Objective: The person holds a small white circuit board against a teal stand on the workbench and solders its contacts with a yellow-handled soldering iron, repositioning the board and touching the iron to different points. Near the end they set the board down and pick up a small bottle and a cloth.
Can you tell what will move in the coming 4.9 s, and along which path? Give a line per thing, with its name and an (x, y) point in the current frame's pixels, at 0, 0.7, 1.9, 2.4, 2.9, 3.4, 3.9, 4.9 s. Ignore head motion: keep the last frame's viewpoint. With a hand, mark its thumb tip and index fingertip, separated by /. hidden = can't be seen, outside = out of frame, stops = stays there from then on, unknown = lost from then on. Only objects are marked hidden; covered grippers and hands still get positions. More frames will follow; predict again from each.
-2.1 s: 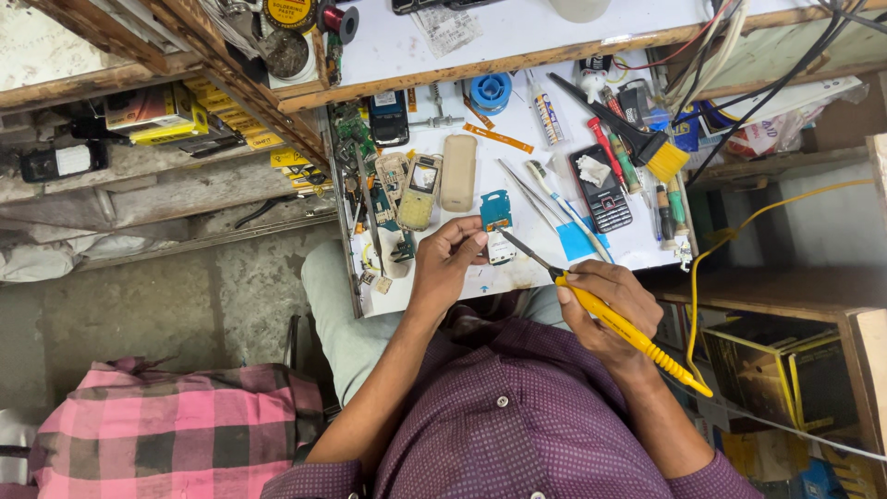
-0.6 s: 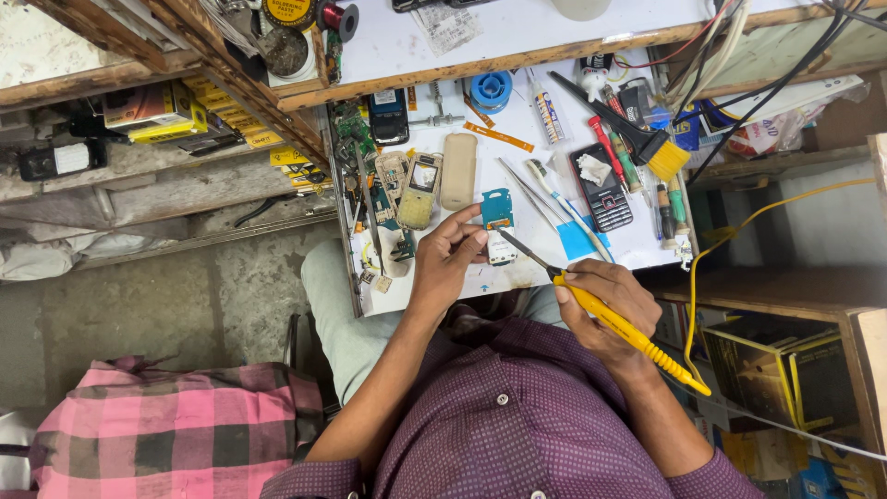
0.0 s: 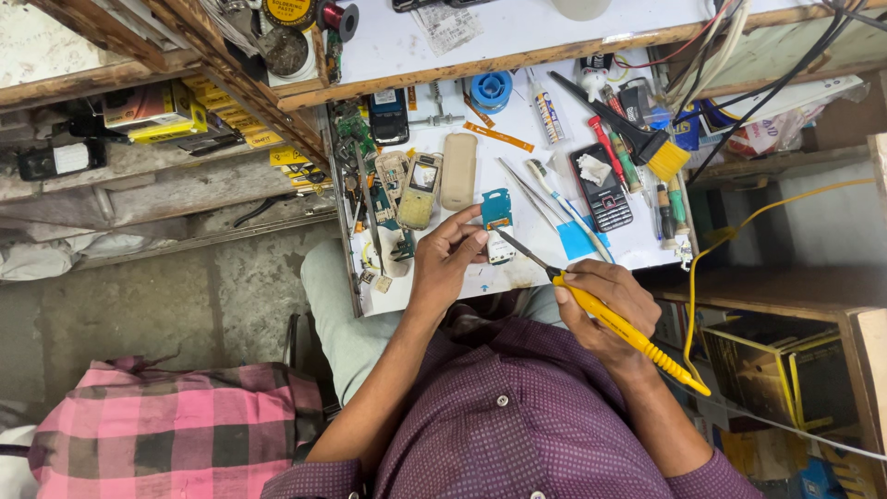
teal and white phone circuit board: (498, 226) (497, 227) (499, 226) (499, 227) (498, 226) (495, 208) (536, 208) (544, 206)
yellow-handled soldering iron: (607, 315) (603, 313) (603, 311) (603, 313) (648, 293) (635, 271) (621, 238) (622, 231)
left hand: (485, 234)/(482, 206) (484, 234)/(482, 207) (484, 233)/(483, 205) (484, 234)/(483, 207) (484, 234)/(481, 206) (479, 218)/(478, 187) (515, 214)/(518, 181) (530, 213)/(530, 191)
right hand: (556, 280)/(570, 274) (554, 281)/(569, 275) (554, 279)/(569, 272) (554, 281)/(570, 272) (605, 260)/(629, 254) (598, 248)/(623, 235) (560, 229)/(593, 210) (558, 219)/(591, 201)

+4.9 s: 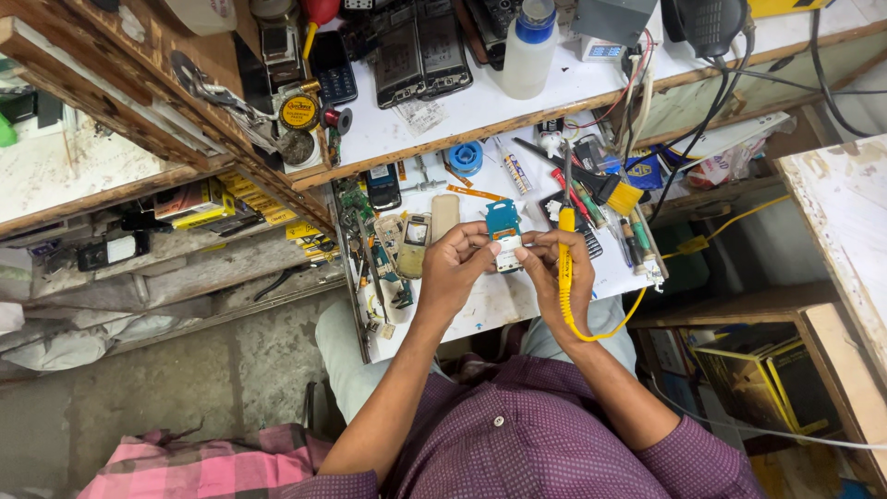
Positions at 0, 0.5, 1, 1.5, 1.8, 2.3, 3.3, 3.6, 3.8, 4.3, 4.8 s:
teal and white phone circuit board: (506, 236) (504, 237) (504, 236) (505, 234) (504, 237) (493, 255) (480, 295) stops
yellow-handled soldering iron: (565, 245) (564, 247) (564, 248) (566, 247) (565, 250) (553, 271) (646, 320) (620, 362) (613, 370) stops
left hand: (498, 244)/(497, 227) (496, 246)/(495, 226) (495, 246)/(494, 227) (496, 249)/(498, 229) (499, 252)/(499, 232) (493, 265)/(490, 245) (480, 310)/(468, 279) stops
right hand: (514, 242)/(537, 224) (512, 247)/(535, 227) (513, 248)/(535, 228) (516, 245)/(536, 228) (515, 245)/(534, 227) (509, 256)/(522, 240) (609, 312)/(625, 297) (575, 342)/(586, 331) (567, 346)/(579, 337) (564, 346)/(573, 336) (561, 346)/(572, 334)

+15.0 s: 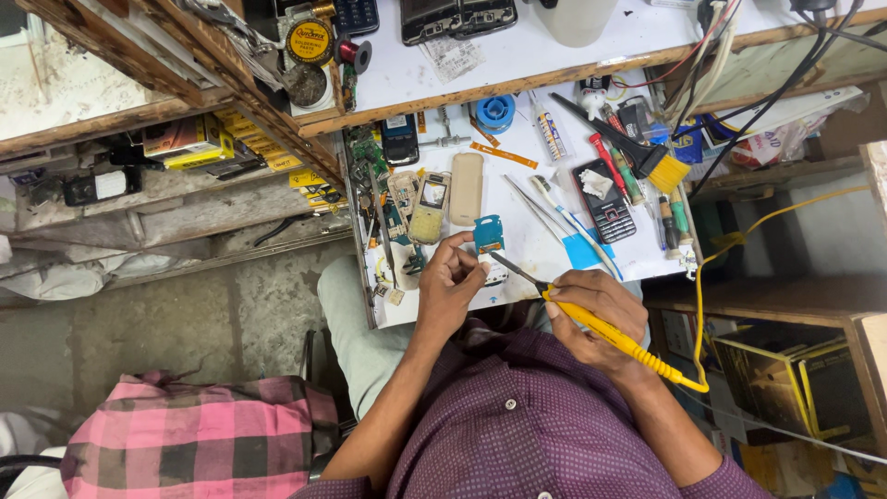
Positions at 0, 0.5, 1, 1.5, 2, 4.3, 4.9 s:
yellow-handled soldering iron: (596, 322) (596, 322) (597, 321) (609, 321) (656, 298) hidden hidden
right hand: (549, 297)/(557, 290) (549, 296)/(557, 289) (549, 296)/(555, 289) (562, 290)/(571, 284) (617, 272)/(637, 267) unknown

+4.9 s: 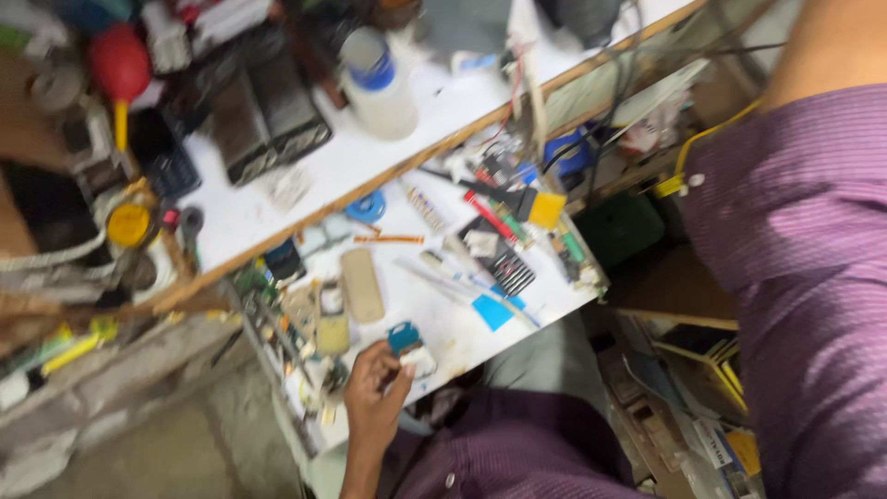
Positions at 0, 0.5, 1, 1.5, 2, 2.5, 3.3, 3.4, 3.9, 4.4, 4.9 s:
teal and white phone circuit board: (410, 349) (412, 353) (400, 335) (407, 337) (420, 341) (416, 346) (406, 357) (408, 364) (403, 355) (398, 348) (387, 365)
left hand: (409, 368)/(391, 343) (410, 367)/(394, 336) (400, 348)/(381, 322) (407, 357)/(390, 326) (420, 360)/(406, 327) (413, 366)/(403, 330) (409, 370)/(401, 345) (408, 377)/(401, 351) (402, 390)/(395, 382) (391, 391)/(379, 368) (389, 379)/(379, 355)

